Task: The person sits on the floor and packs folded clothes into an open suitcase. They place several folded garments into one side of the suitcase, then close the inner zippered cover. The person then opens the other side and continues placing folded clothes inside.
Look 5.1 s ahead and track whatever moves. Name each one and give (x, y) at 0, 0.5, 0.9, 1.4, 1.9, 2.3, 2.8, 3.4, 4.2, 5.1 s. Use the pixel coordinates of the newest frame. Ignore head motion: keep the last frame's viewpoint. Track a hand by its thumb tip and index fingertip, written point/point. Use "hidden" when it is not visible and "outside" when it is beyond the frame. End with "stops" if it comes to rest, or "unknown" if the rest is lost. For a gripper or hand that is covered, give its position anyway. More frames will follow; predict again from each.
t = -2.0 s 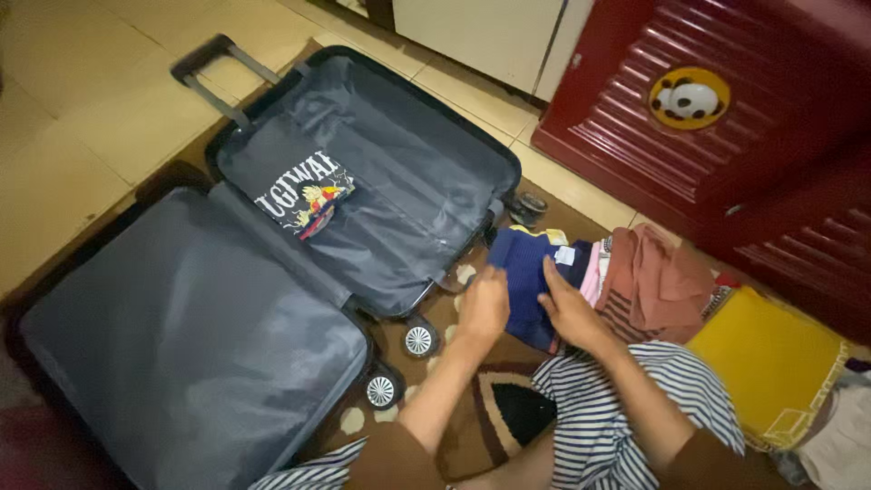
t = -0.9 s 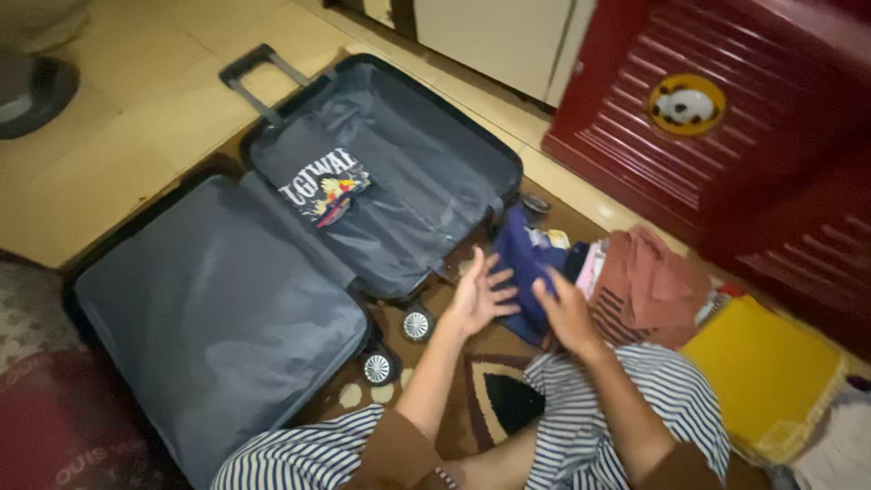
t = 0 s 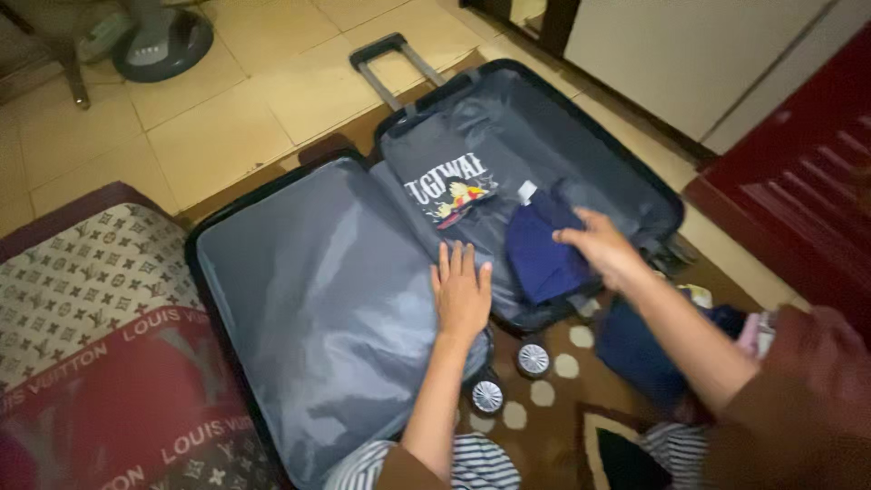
folded indigo garment with white tag: (547, 248) (439, 136) (428, 156) (429, 164) (429, 164) (429, 164) (429, 164) (429, 164) (429, 164) hidden
folded blue shorts with orange stripe: (651, 347) (651, 347) (651, 347) (651, 347) (651, 347) (651, 347) (717, 333) (589, 316) (563, 208) (435, 152)
left hand: (486, 269)/(468, 249) (480, 265)/(447, 238) (480, 258)/(448, 229) (516, 260)/(490, 222) (596, 328)/(593, 278) (592, 351)/(594, 304) (619, 341)/(605, 304) (567, 307)/(588, 303) (487, 264)/(448, 234) (499, 269)/(453, 239)
right hand: (555, 240)/(556, 220) (467, 141)/(474, 120) (456, 174)/(465, 151) (556, 244)/(573, 200) (600, 371)/(631, 323) (612, 356)/(635, 327) (756, 321)/(711, 315) (626, 343)/(625, 309) (549, 187)/(548, 151) (457, 138)/(459, 99)

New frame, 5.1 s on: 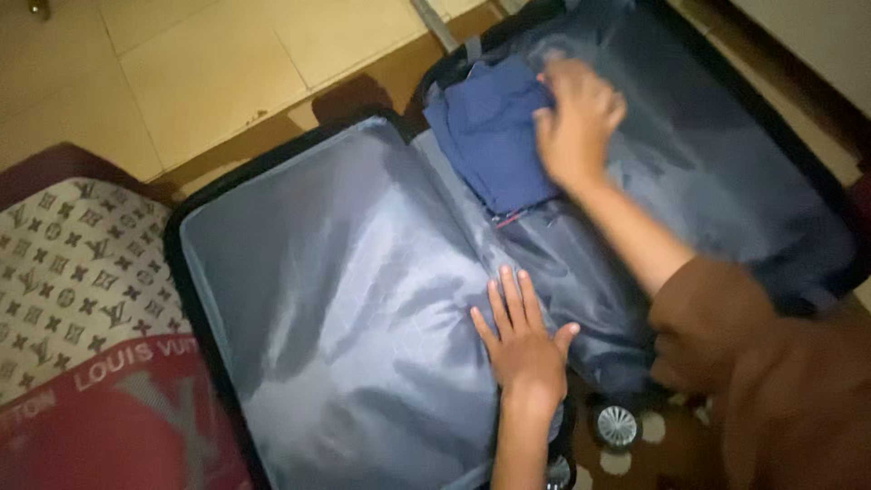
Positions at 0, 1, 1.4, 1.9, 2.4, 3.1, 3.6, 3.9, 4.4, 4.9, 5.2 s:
white printed shirt with yellow collar: outside outside outside outside outside outside outside (506, 135) (484, 127) (487, 135) (487, 135)
left hand: (576, 325)/(516, 274) (567, 325)/(513, 274) (552, 322)/(503, 275) (677, 402)/(655, 336) (769, 442)/(753, 401) (703, 395)/(693, 356) (538, 321)/(508, 284) (541, 318)/(513, 279) (552, 312)/(522, 276) (577, 318)/(548, 274) (655, 373)/(641, 318)
right hand: (533, 121)/(547, 64) (464, 178)/(455, 131) (585, 299)/(594, 244) (690, 464)/(729, 398) (739, 435)/(729, 377) (864, 443)/(793, 393) (684, 184)/(800, 99) (515, 174)/(473, 147) (502, 205)/(456, 190) (548, 261)/(511, 210) (712, 385)/(745, 316)

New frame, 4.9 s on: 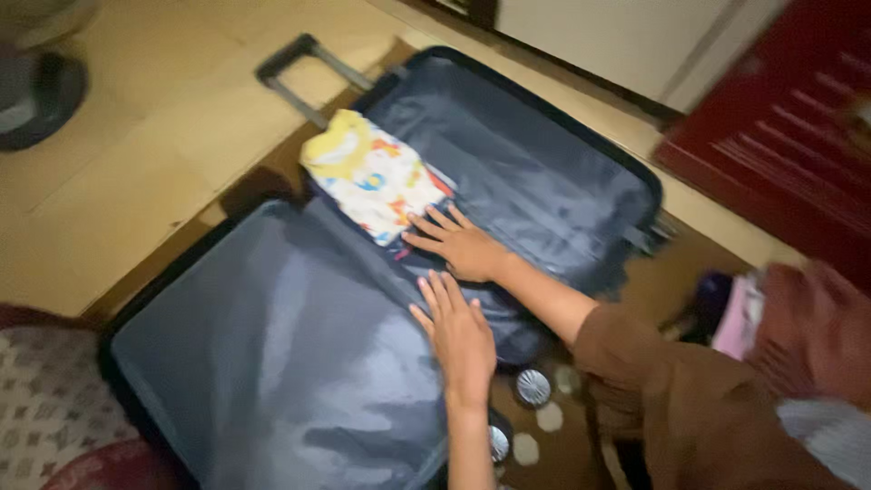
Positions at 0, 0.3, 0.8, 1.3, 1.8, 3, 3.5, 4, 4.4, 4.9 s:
rust shirt with black stripes: (810, 333) (810, 333) (827, 352) (824, 355) (834, 357) (636, 411) (607, 347) (502, 246) (466, 270) (446, 264)
left hand: (473, 299)/(441, 272) (542, 321)/(517, 282) (714, 419)/(709, 376) (781, 406)/(761, 397) (772, 391)/(770, 380) (603, 383)/(644, 371) (553, 363)/(547, 345) (476, 352)/(426, 327) (482, 341)/(433, 318) (502, 345)/(454, 311)
right hand: (447, 262)/(401, 232) (585, 315)/(579, 253) (855, 415)/(843, 405) (800, 380)/(831, 332) (770, 441)/(816, 345) outside/(668, 455) (651, 359)/(632, 320) (505, 244)/(487, 219) (481, 249)/(469, 233) (473, 300)/(454, 258)

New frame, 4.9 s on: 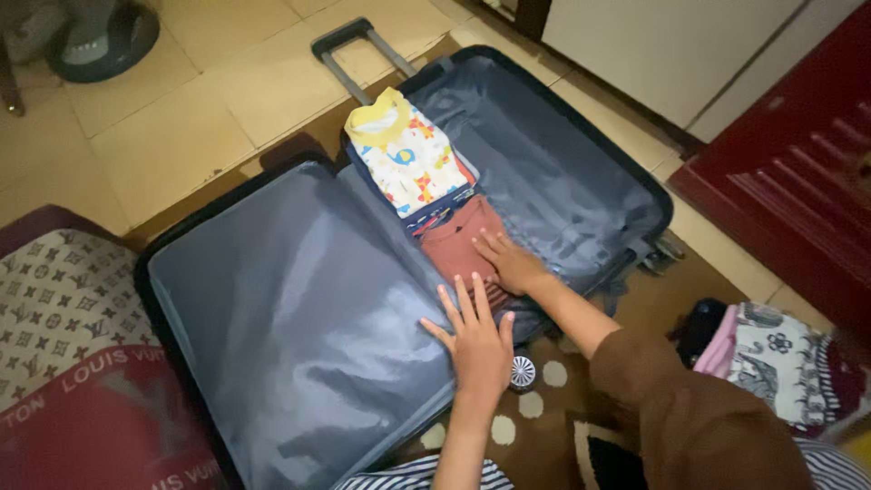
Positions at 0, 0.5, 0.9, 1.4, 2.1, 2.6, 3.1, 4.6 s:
white and maroon patterned garment: (787, 363) (787, 363) (787, 363) (794, 363) (747, 342) (648, 385) (649, 292) (481, 246)
left hand: (510, 314)/(473, 276) (577, 347)/(559, 298) (702, 392)/(700, 353) (753, 369)/(747, 356) (683, 292)/(710, 313) (645, 384)/(660, 369) (491, 331)/(479, 294) (503, 318)/(479, 269)
right hand: (487, 281)/(475, 240) (660, 321)/(676, 277) (763, 358)/(783, 328) (763, 353)/(772, 331) (772, 383)/(768, 356) (714, 390)/(678, 319) (635, 285)/(636, 243) (563, 284)/(576, 245)

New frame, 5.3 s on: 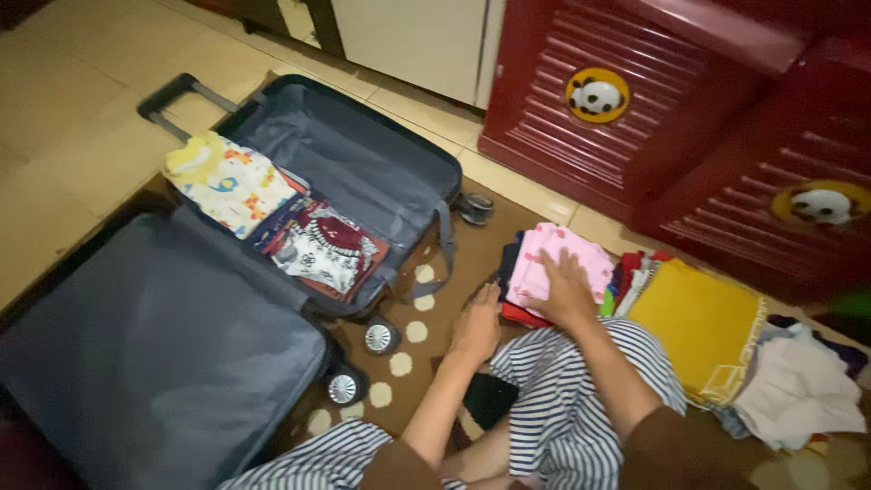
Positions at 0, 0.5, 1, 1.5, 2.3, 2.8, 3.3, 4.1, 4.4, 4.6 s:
small pink strawberry-print garment: (558, 269) (563, 269) (547, 256) (326, 237) (323, 261) stops
folded pink strawberry-print shirt: hidden hidden hidden (555, 262) (555, 262) (555, 262) (553, 268) (562, 236) (530, 249) (460, 251)
left hand: (494, 311)/(494, 289) (512, 276)/(518, 268) (517, 240)/(522, 228) (305, 243)/(296, 229) (325, 264)/(309, 265) (358, 240)/(323, 228) (509, 288)/(500, 279) (544, 243)/(555, 228) (502, 280)/(497, 247) (434, 278)/(404, 249)
right hand: (525, 303)/(542, 252) (555, 271)/(541, 252) (544, 268)/(544, 245) (506, 284)/(503, 258) (490, 280)/(484, 255) (488, 275)/(483, 251) (559, 255)/(555, 237) (618, 242)/(589, 244) (560, 256)/(546, 234) (486, 266)/(480, 226)

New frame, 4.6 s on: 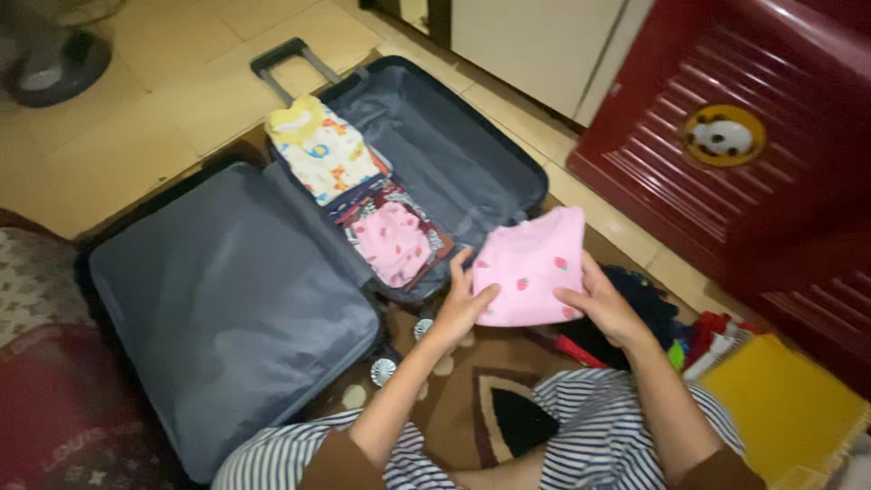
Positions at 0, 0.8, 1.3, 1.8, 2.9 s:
folded pink strawberry-print shirt: (531, 269) (392, 225) (380, 225) (388, 232) (388, 232)
folded black garment with buttons: (629, 316) (629, 316) (629, 316) (629, 316) (589, 273)
left hand: (496, 290)/(473, 252) (392, 260)/(383, 253) (389, 271)/(382, 262) (461, 269)/(446, 236) (492, 284)/(511, 290)
right hand: (554, 292)/(556, 249) (430, 228)/(422, 200) (382, 261)/(369, 231) (509, 276)/(532, 236) (604, 266)/(599, 254)

